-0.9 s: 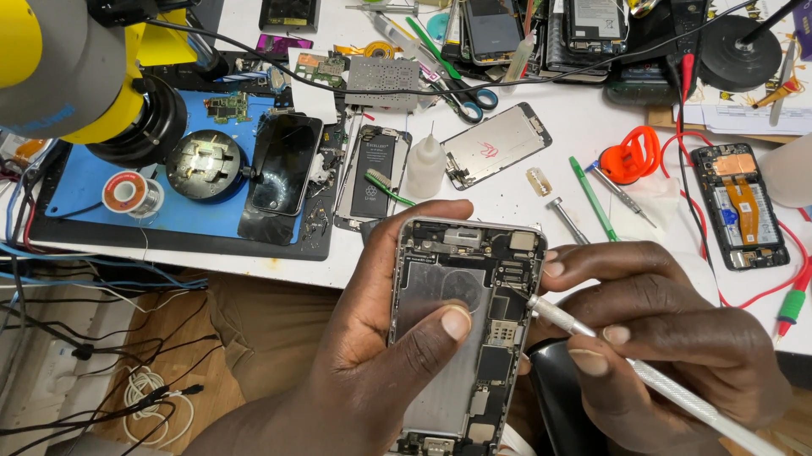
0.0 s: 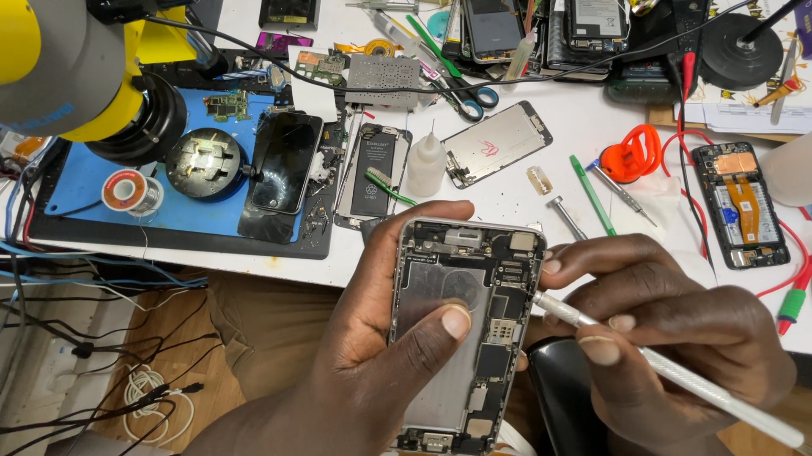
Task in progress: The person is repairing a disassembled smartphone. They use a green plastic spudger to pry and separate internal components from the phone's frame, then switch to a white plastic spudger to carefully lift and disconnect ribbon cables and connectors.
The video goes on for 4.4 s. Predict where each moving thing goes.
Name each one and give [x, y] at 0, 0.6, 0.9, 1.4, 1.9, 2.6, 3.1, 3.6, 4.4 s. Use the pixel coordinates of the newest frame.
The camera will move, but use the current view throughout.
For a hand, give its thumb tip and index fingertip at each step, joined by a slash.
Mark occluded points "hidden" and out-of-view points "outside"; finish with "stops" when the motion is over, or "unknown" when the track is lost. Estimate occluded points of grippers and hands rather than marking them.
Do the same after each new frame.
opened smartphone body with exposed logic board: [462, 337] [465, 339] [464, 337] [460, 335] [312, 270] [291, 293] [283, 284] [395, 309] [406, 296]
silver craft knife: [662, 366] [685, 354] [676, 350] [659, 343] [610, 234] [635, 240] [635, 240] [635, 240] hidden
loose black phone battery: [370, 231] [370, 231] [370, 231] [370, 231] [370, 231] [370, 231] [356, 270] [493, 130] [498, 141]
translucent squeeze bottle with needle tip: [425, 166] [425, 166] [425, 166] [425, 166] [425, 166] [425, 166] [425, 166] [425, 166] [583, 78]
left hand: [457, 310]/[466, 214] [457, 312]/[472, 216] [462, 311]/[470, 216] [456, 309]/[469, 216] [308, 245]/[290, 171] [282, 260]/[284, 187] [277, 258]/[280, 187] [399, 277]/[399, 224] [408, 266]/[416, 232]
right hand: [600, 328]/[632, 326] [618, 324]/[648, 322] [609, 320]/[642, 318] [590, 315]/[626, 311] [607, 220]/[597, 208] [490, 238]/[490, 224] [408, 305]/[383, 280] [476, 155]/[481, 131] [561, 83]/[594, 53]

